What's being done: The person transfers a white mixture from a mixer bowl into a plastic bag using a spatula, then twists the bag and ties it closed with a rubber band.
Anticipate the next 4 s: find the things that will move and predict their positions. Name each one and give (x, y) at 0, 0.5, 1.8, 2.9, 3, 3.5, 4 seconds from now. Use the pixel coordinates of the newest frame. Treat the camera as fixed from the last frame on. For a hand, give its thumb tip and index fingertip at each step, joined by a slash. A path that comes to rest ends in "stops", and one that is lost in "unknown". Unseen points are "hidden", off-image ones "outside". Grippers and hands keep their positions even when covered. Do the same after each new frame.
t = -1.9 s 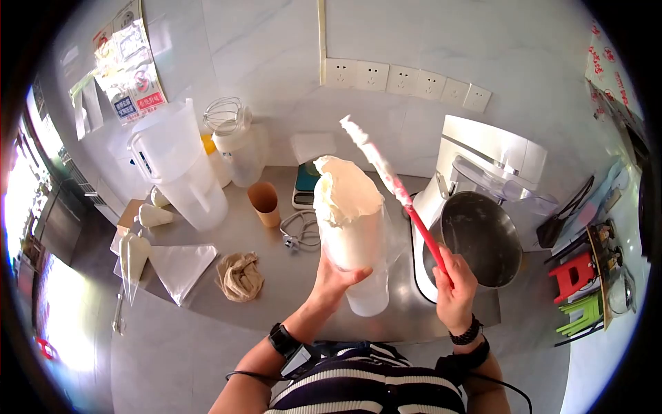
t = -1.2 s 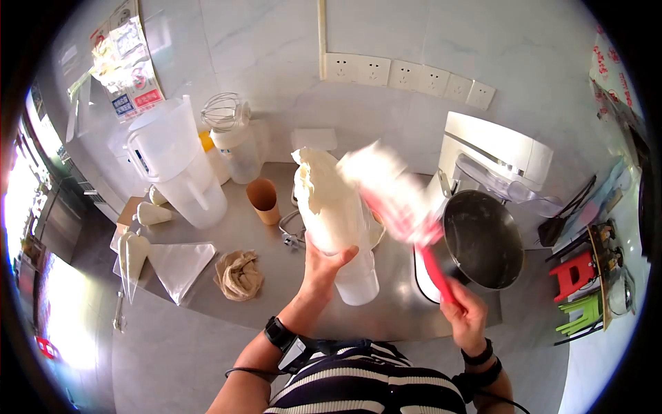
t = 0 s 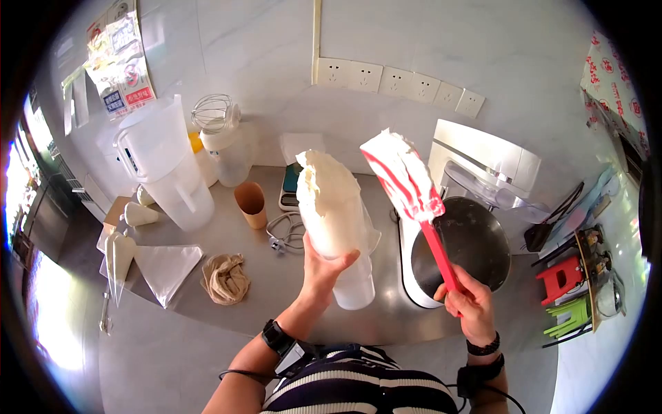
red spatula: (424, 219) (380, 211) (422, 211) (430, 227) (432, 221) (384, 237) (395, 199)
clear piping bag of white cream: (330, 207) (330, 209) (321, 200) (322, 202) (335, 205) (335, 215) (345, 209)
tall translucent plastic cup: (351, 276) (354, 277) (350, 265) (349, 266) (357, 272) (364, 280) (364, 276)
left hand: (360, 254)/(328, 219) (364, 250)/(332, 219) (352, 238)/(322, 215) (350, 244)/(331, 217) (362, 248)/(344, 220) (362, 255)/(345, 223) (366, 257)/(348, 222)
right hand: (453, 289)/(450, 262) (429, 275)/(419, 247) (456, 281)/(448, 260) (466, 295)/(462, 271) (464, 287)/(455, 267) (427, 287)/(407, 284) (434, 263)/(432, 233)

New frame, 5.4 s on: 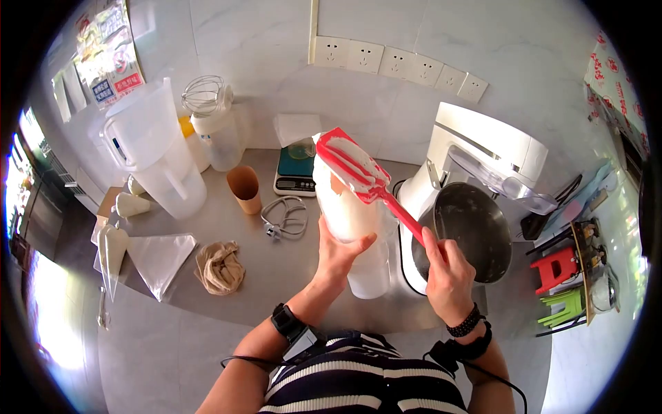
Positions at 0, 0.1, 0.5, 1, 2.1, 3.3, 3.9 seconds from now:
red spatula: (383, 195) (385, 202) (432, 213) (410, 184) (426, 205) (519, 275) (465, 240)
clear piping bag of white cream: (342, 202) (340, 202) (332, 179) (350, 188) (329, 184) (310, 225) (313, 265)
tall translucent plastic cup: (366, 266) (363, 264) (356, 251) (364, 267) (353, 260) (343, 269) (344, 281)
left hand: (375, 237)/(345, 205) (372, 235)/(343, 205) (360, 223)/(330, 197) (378, 237)/(344, 205) (362, 232)/(329, 202) (338, 267)/(317, 240) (344, 292)/(327, 280)
right hand: (435, 256)/(426, 229) (436, 265)/(427, 238) (455, 289)/(449, 268) (444, 243)/(416, 255) (460, 260)/(434, 268) (547, 310)/(550, 296) (492, 231)/(496, 232)

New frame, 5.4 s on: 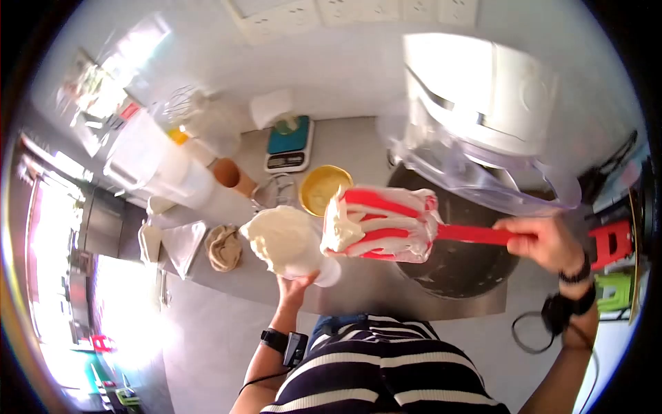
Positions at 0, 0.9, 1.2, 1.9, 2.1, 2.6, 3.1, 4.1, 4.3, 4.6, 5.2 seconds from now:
red spatula: (432, 230) (316, 260) (479, 295) (449, 231) (452, 219) (483, 237) (483, 232) (460, 271) (432, 276) (433, 287) (328, 220)
clear piping bag of white cream: (284, 241) (236, 207) (274, 220) (281, 258) (276, 259) (249, 263) (246, 263) (264, 250) (272, 247) (285, 240) (289, 220)
tall translucent plastic cup: (321, 268) (279, 285) (306, 272) (323, 270) (322, 268) hidden hidden (308, 269) (313, 269) (320, 265) (300, 282)
left hand: (315, 271)/(301, 252) (261, 270)/(265, 217) (298, 267)/(288, 233) (315, 282)/(311, 280) (310, 280)/(307, 277) (295, 282)/(284, 271) (296, 287)/(283, 276) (292, 283)/(284, 268) (295, 280)/(289, 263) (310, 273)/(307, 272) (296, 279)/(300, 235)
right hand: (509, 245)/(502, 224) (397, 340)/(370, 314) (515, 363)/(517, 344) (493, 210)/(500, 206) (484, 208)/(488, 210) (506, 232)/(510, 222) (517, 227)/(521, 222) (502, 294)/(507, 288) (472, 321)/(479, 316) (457, 348)/(463, 352) (372, 299)/(367, 272)

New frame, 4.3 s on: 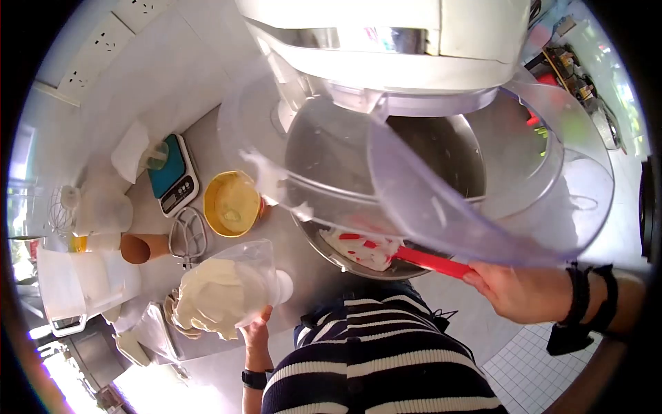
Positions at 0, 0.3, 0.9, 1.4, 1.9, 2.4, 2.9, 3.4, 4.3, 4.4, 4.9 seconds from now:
red spatula: (401, 254) (411, 261) (269, 246) (315, 293) (419, 227) (379, 158) (388, 200) (346, 278) (271, 315) (266, 280) (172, 287)
clear piping bag of white cream: (220, 294) (225, 287) (213, 281) (173, 286) (226, 297) (227, 306) (210, 310) (189, 313) (150, 327) (151, 334) (159, 331)
tall translucent plastic cup: (271, 287) (274, 287) (269, 332) (270, 342) (282, 303) (280, 295) (284, 305) (289, 319) (223, 365) (227, 373) (236, 374)
left hand: (263, 310)/(246, 296) (272, 303)/(268, 301) (264, 336)/(234, 284) (241, 339)/(220, 287) (278, 312)/(253, 298) (279, 310)/(262, 301) (271, 314)/(266, 308) (270, 321)/(240, 297) (205, 372)/(172, 323) (206, 379)/(172, 330) (212, 379)/(175, 327)
right hand: (473, 284)/(477, 271) (472, 320)/(479, 315) (357, 339)/(333, 333) (403, 340)/(382, 339) (546, 252)/(533, 233) (444, 139)/(443, 136) (478, 158)/(464, 153) (475, 293)/(457, 299) (342, 387)/(310, 382) (338, 392)/(314, 361) (267, 362)/(215, 369)

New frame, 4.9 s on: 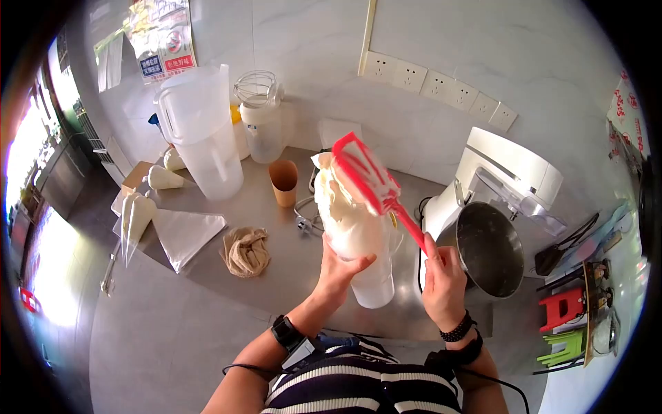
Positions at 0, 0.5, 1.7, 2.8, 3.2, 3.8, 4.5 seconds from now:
red spatula: (391, 203) (425, 253) (435, 259) (482, 277) (493, 283) stops
clear piping bag of white cream: (346, 210) (322, 197) (331, 200) (336, 268) (342, 269) (344, 269) (345, 254)
tall translucent plastic cup: (370, 277) (348, 264) (355, 262) hidden hidden hidden hidden
left hand: (375, 257)/(351, 221) (349, 244)/(323, 213) (356, 245)/(333, 214) (340, 301)/(334, 276) (309, 265)/(314, 253) (323, 241)/(325, 245) (317, 227)/(322, 235)
right hand: (433, 262)/(428, 235) (461, 297)/(458, 276) (453, 312)/(443, 292) (506, 272)/(500, 263) (395, 259)/(387, 260) (367, 233)/(362, 238) (371, 220)/(364, 231)

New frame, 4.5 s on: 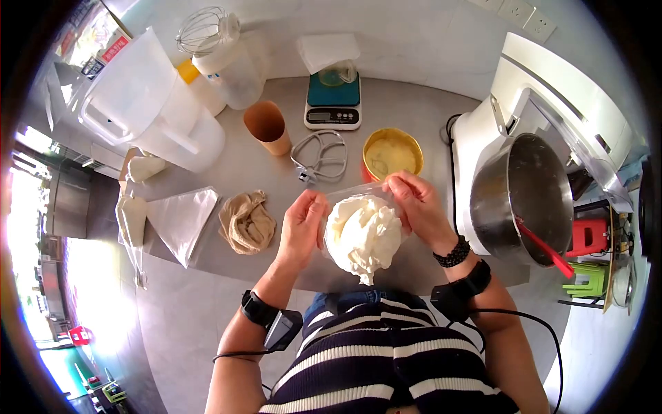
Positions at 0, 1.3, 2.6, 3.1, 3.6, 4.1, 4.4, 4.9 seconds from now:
clear piping bag of white cream: (362, 232) (360, 241) (371, 246) (360, 249) (363, 237) (364, 244) (354, 248) (361, 245)
left hand: (319, 195)/(327, 203) (294, 232)/(289, 210) (310, 248)/(305, 225) (302, 225)/(304, 224) (319, 271)/(322, 262) (323, 282)/(327, 289) (315, 285)/(319, 293) (307, 244)/(308, 235)
right hand: (394, 178)/(385, 192) (436, 215)/(424, 190) (397, 285)/(392, 285) (397, 197)/(386, 182) (431, 264)/(427, 252) (389, 292)/(379, 298) (390, 302)/(384, 305) (394, 195)/(408, 171)

